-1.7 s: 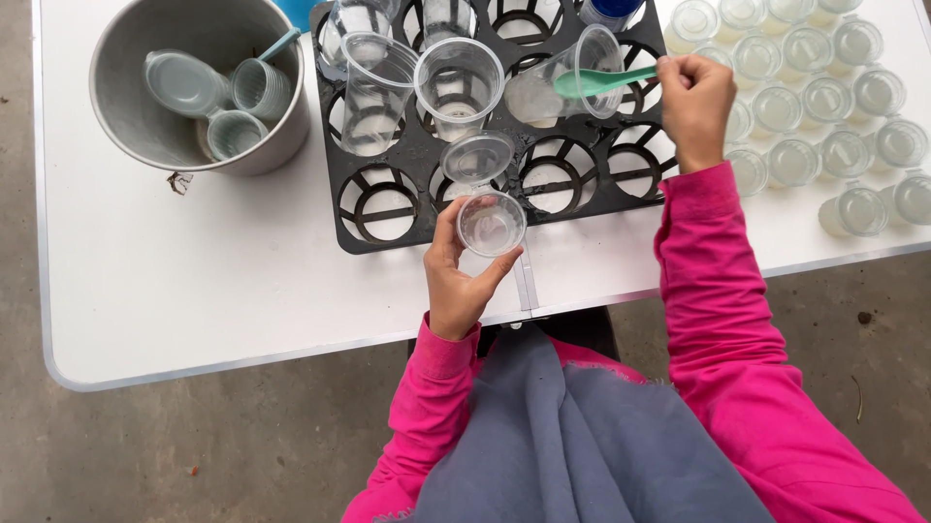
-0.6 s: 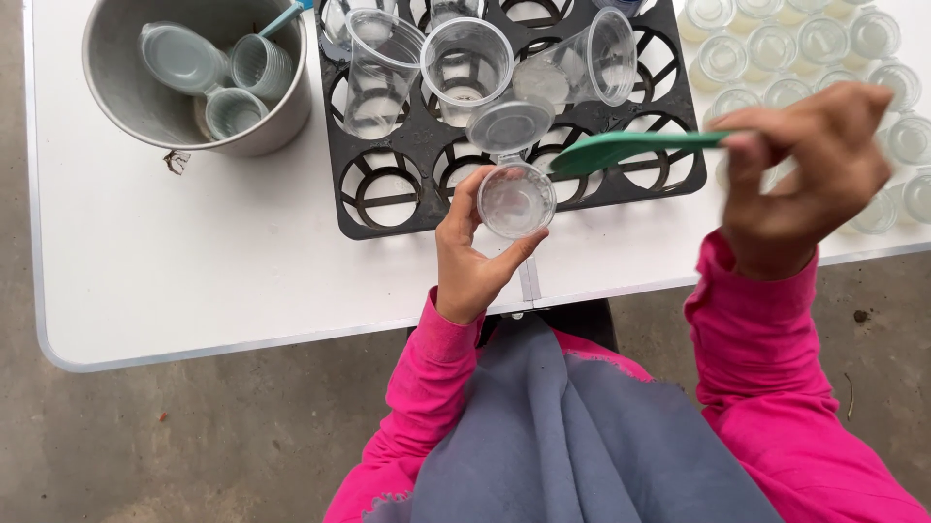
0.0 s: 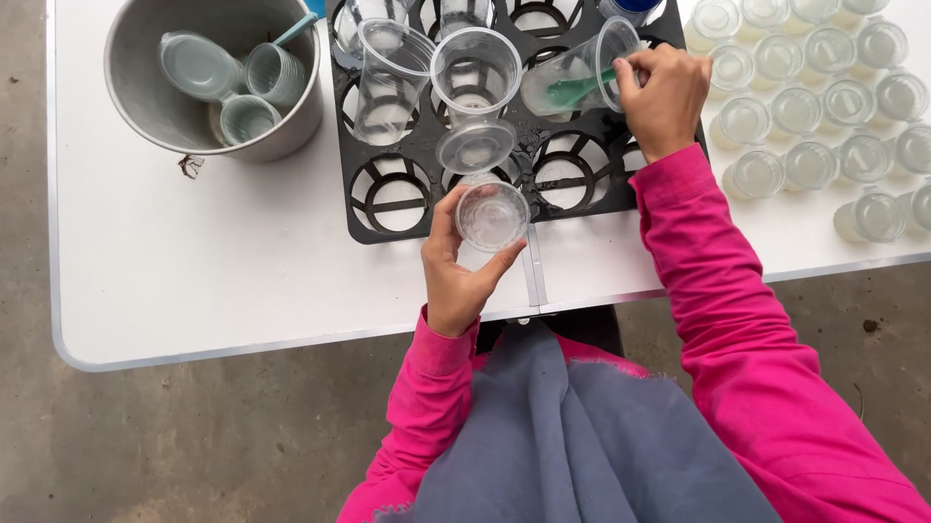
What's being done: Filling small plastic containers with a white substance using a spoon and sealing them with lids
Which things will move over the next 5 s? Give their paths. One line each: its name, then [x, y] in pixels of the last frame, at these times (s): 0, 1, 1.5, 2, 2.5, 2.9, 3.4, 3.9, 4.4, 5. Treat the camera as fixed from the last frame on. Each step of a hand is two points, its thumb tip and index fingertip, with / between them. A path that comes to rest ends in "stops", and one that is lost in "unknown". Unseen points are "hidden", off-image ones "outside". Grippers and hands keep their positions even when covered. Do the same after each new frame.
green plastic spoon: [591, 86] [683, 96] [617, 182] [714, 119] [589, 78] [590, 81] [682, 63] [628, 150] [626, 178] [596, 71]
small clear container with hinged lid: [492, 218] [523, 201] [542, 219] [527, 219] [496, 223] [499, 222] [509, 213] [529, 210] [526, 212] [495, 217]
left hand: [523, 240]/[474, 187] [550, 228]/[509, 175] [569, 249]/[532, 182] [556, 249]/[514, 186] [526, 249]/[477, 192] [530, 248]/[483, 193] [539, 241]/[496, 185] [560, 241]/[521, 178] [557, 242]/[515, 178] [531, 247]/[478, 194]
right hand: [616, 59]/[621, 69] [762, 62]/[750, 75] [693, 133]/[699, 166] [857, 95]/[826, 109] [609, 53]/[621, 58] [640, 64]/[635, 80] [756, 40]/[745, 54] [706, 96]/[701, 118] [686, 198]/[701, 164] [626, 42]/[636, 51]

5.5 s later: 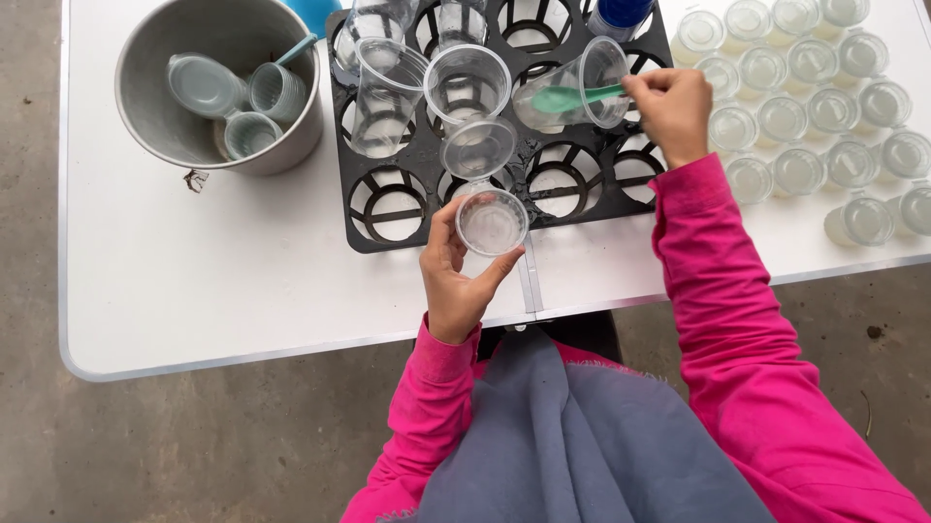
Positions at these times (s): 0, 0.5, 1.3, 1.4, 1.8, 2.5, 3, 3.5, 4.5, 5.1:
green plastic spoon: [579, 96] [667, 89] [615, 188] [640, 174] [618, 77] [586, 95] [673, 85] [618, 178] [595, 75] [585, 93]
small clear container with hinged lid: [492, 224] [510, 213] [531, 221] [529, 220] [499, 225] [505, 229] [521, 223] [530, 225] [506, 226] [510, 227]
left hand: [524, 250]/[473, 198] [539, 241]/[501, 192] [559, 252]/[519, 190] [557, 252]/[517, 192] [530, 253]/[484, 201] [534, 256]/[489, 205] [549, 251]/[509, 198] [559, 254]/[521, 194] [537, 257]/[490, 201] [539, 258]/[497, 202]
right hand: [624, 78]/[626, 85] [733, 69]/[730, 74] [666, 194]/[683, 178] [724, 169]/[726, 157] [652, 52]/[649, 62] [635, 72]/[628, 79] [742, 51]/[734, 61] [690, 126]/[673, 139] [630, 54]/[619, 57] [638, 70]/[625, 74]

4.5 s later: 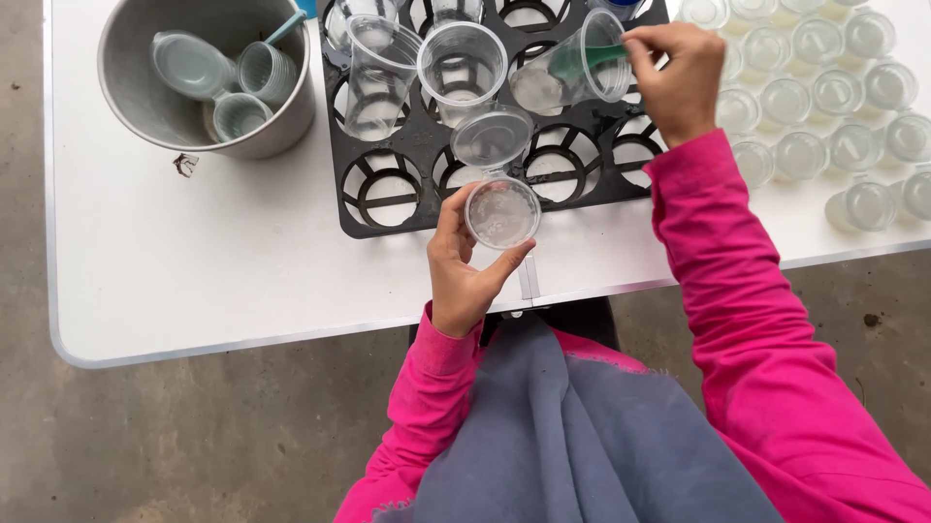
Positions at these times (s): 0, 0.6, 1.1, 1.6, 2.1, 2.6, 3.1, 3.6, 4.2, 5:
green plastic spoon: [594, 57] [584, 76] [677, 66] [606, 171] [582, 169] [618, 51] [570, 90] [633, 52] [649, 144] [598, 176]
small clear container with hinged lid: [502, 212] [506, 213] [517, 207] [524, 210] [514, 209] [494, 214] [492, 213] [500, 213] [545, 207] [522, 210]
left hand: [533, 243]/[485, 187] [535, 244]/[492, 187] [543, 236]/[502, 181] [555, 240]/[514, 179] [545, 239]/[502, 178] [525, 243]/[478, 188] [524, 240]/[477, 187] [531, 241]/[486, 187] [570, 241]/[531, 177] [552, 244]/[508, 180]
right hand: [630, 34]/[619, 37] [638, 52]/[625, 56] [745, 33]/[725, 44] [683, 111]/[659, 128] [704, 152]/[677, 163] [657, 27]/[645, 30] [602, 64]/[598, 68] [689, 30]/[681, 33] [718, 82]/[699, 93] [727, 159]/[710, 161]

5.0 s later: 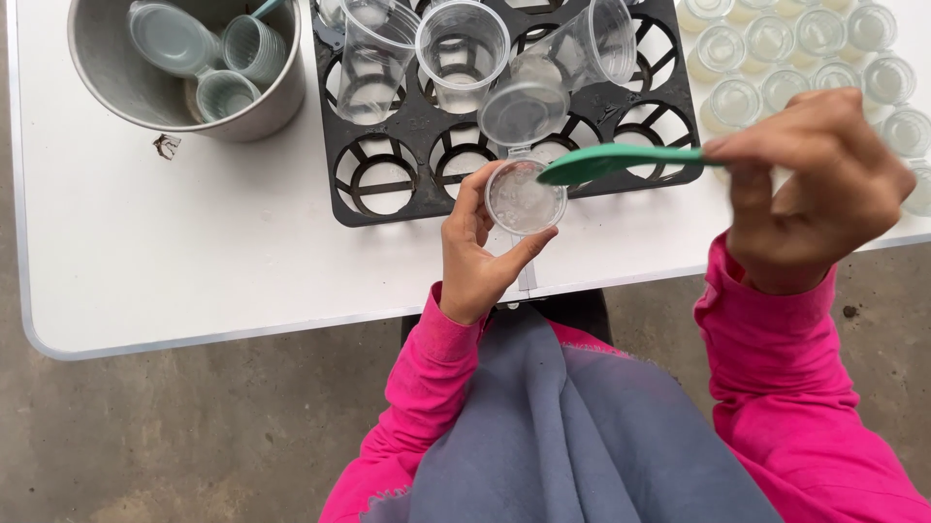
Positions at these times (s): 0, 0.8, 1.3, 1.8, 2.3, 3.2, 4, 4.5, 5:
green plastic spoon: [628, 155] [540, 119] stops
small clear container with hinged lid: [525, 196] [465, 207] [469, 210] [458, 211] [491, 194] [522, 204] [525, 203] stops
large clear plastic cup: [577, 54] [577, 54] [582, 50] [553, 38] [565, 60] [619, 158] [621, 156] [628, 154] [635, 142]
left hand: [555, 231]/[512, 165] [496, 231]/[445, 183] [500, 232]/[449, 184] [491, 235]/[438, 187] [523, 225]/[473, 166] [556, 237]/[510, 170] stops
right hand: [744, 145]/[725, 148] [587, 107]/[584, 115] [578, 86]/[622, 30] [542, 64]/[560, 9] unknown

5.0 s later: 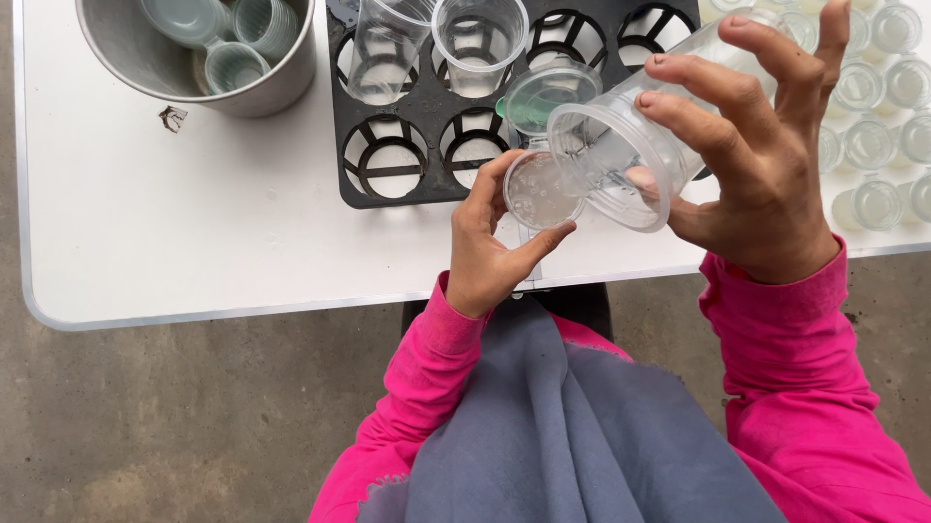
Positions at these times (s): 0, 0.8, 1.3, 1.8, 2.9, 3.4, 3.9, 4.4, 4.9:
large clear plastic cup: [666, 123] [678, 105] [695, 102] [628, 0] [585, 41] stops
left hand: [573, 225]/[531, 156] [573, 225]/[529, 157] [572, 224]/[531, 157] [553, 225]/[509, 160] [558, 225]/[511, 157] [568, 227]/[525, 159] [574, 225]/[530, 155] [544, 232]/[508, 157] [526, 206]/[523, 182]
right hand: [628, 162]/[645, 107] [685, 130]/[649, 110] [651, 145]/[715, 86] [602, 7]/outside [635, 60]/outside [628, 101]/[573, 100] [556, 194]/[561, 131] [553, 197]/[538, 172] [546, 202]/[531, 181]

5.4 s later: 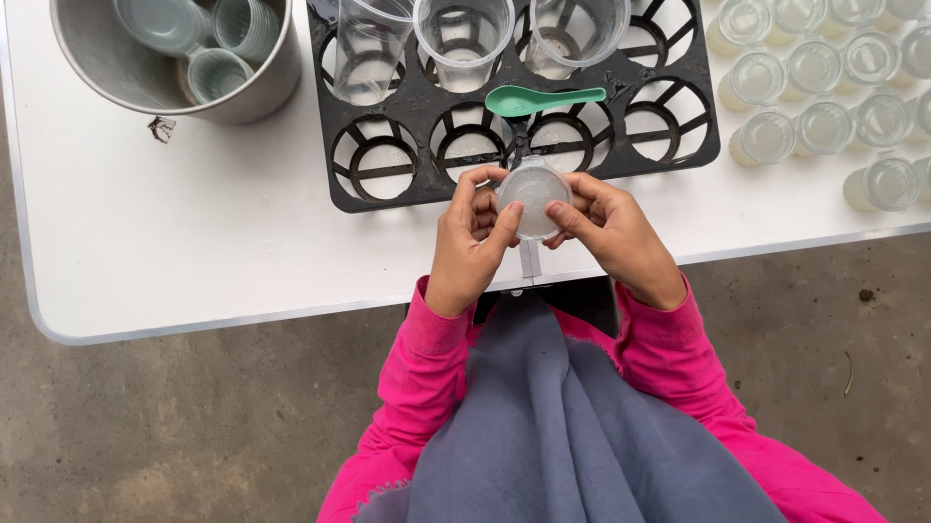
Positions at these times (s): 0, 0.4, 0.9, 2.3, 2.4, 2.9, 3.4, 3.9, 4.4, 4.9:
small clear container with hinged lid: [534, 202] [548, 208] [587, 205] [597, 233] [601, 231] [733, 211] [797, 194] [806, 190] [817, 189] [815, 192]
left hand: [517, 206]/[508, 176] [522, 189]/[523, 169] [567, 184]/[569, 167] [610, 189]/[600, 195] [615, 188]/[603, 188] [621, 198]/[621, 186] [632, 220]/[631, 204] [630, 225]/[629, 209] [625, 229]/[625, 213] [623, 231]/[625, 218]
right hand: [547, 205]/[536, 185] [558, 213]/[546, 193] [589, 230]/[590, 189] [624, 219]/[607, 238] [627, 217]/[608, 234] [760, 213]/[730, 230] [837, 195]/[806, 227] [833, 199]/[847, 201] [804, 212]/[817, 187] [862, 211]/[893, 191]

